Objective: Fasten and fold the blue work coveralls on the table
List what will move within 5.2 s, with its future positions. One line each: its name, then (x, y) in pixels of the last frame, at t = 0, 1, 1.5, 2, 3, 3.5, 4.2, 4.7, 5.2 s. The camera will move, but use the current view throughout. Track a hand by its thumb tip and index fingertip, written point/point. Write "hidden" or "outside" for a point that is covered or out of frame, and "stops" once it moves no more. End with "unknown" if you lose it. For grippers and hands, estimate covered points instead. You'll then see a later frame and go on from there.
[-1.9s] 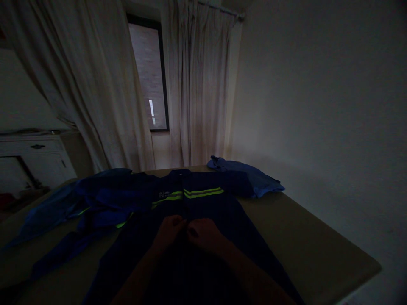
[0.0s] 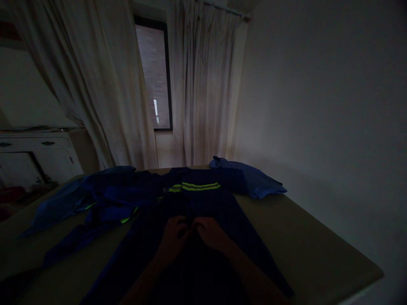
navy work coveralls with neon chest stripes: (189, 227) (188, 230) (190, 231) (189, 232) (186, 230) (186, 226) (184, 227) (184, 229) (182, 235)
left hand: (190, 230)/(189, 231) (188, 222)/(184, 234) (195, 239)/(198, 230) (191, 235)/(191, 223) (180, 240)/(185, 240) (114, 182)/(119, 180) (128, 210)/(134, 199) (180, 237)/(181, 219) (180, 264)/(182, 237)
right hand: (199, 228)/(191, 231) (191, 250)/(189, 251) (203, 217)/(201, 213) (216, 204)/(211, 201) (192, 238)/(186, 231) (192, 243)/(184, 236) (190, 244)/(184, 236) (195, 240)/(188, 235) (184, 225)/(184, 217)

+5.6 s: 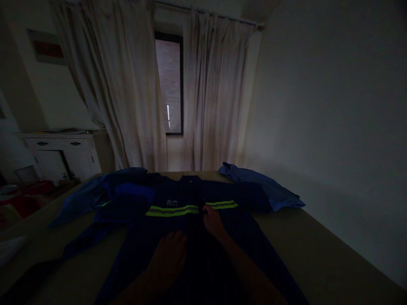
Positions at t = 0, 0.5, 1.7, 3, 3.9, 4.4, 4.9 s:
left hand: (183, 250)/(188, 243) (196, 227)/(199, 225) (194, 228)/(197, 229) (193, 227)/(198, 229) (194, 224)/(195, 221) (195, 227)/(199, 227) (194, 229)/(198, 219)
right hand: (208, 217)/(201, 213) (202, 218)/(201, 219) (202, 225)/(202, 227) (200, 226)/(197, 225) (200, 225)/(198, 227) (201, 223)/(198, 225) (203, 228)/(198, 223)

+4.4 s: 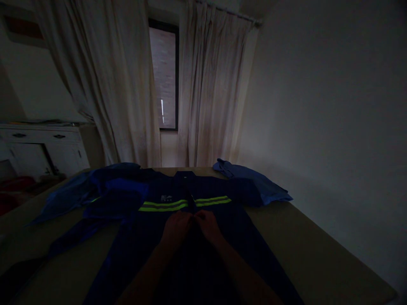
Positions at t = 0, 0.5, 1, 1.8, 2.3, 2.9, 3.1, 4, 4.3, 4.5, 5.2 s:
navy work coveralls with neon chest stripes: (192, 236) (191, 236) (189, 229) (191, 230) (192, 225) (192, 227) stops
left hand: (189, 221)/(193, 220) (188, 222)/(193, 213) (178, 215)/(184, 210) (187, 244)/(198, 229) (186, 231)/(191, 229) (189, 229)/(192, 231) (188, 228)/(191, 230) (188, 232)/(192, 234) (188, 230)/(191, 231) stops
right hand: (195, 216)/(193, 219) (197, 221)/(192, 217) (192, 226)/(192, 221) (192, 227)/(195, 216) (193, 228)/(195, 223) (197, 222)/(197, 222) (199, 225)/(197, 224) (195, 228)/(196, 228) (196, 229)/(195, 230) (197, 230)/(196, 232) (195, 225)/(195, 232)

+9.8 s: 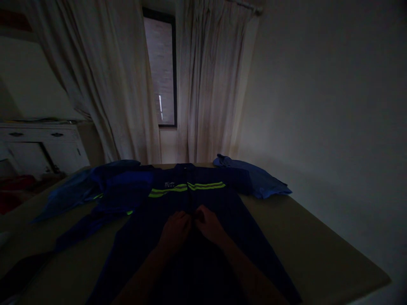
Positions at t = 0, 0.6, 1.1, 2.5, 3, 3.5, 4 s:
left hand: (189, 220)/(191, 222) (188, 225)/(193, 214) (191, 237)/(193, 238) (197, 260)/(201, 261) (197, 263)/(199, 264) (195, 262)/(197, 264) (196, 265)/(194, 267)
right hand: (196, 221)/(194, 216) (201, 269)/(198, 254) (206, 273)/(204, 274) (205, 253)/(205, 265) stops

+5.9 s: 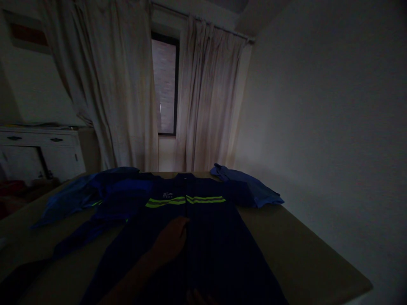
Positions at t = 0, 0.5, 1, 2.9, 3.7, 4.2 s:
navy work coveralls with neon chest stripes: (188, 238) (187, 238) (184, 234) (183, 241) (183, 240) (181, 245)
left hand: (186, 231)/(192, 225) (194, 224)/(190, 211) (167, 186)/(168, 183) (129, 180)/(121, 184) (160, 255)/(169, 232) (131, 224)/(136, 220)

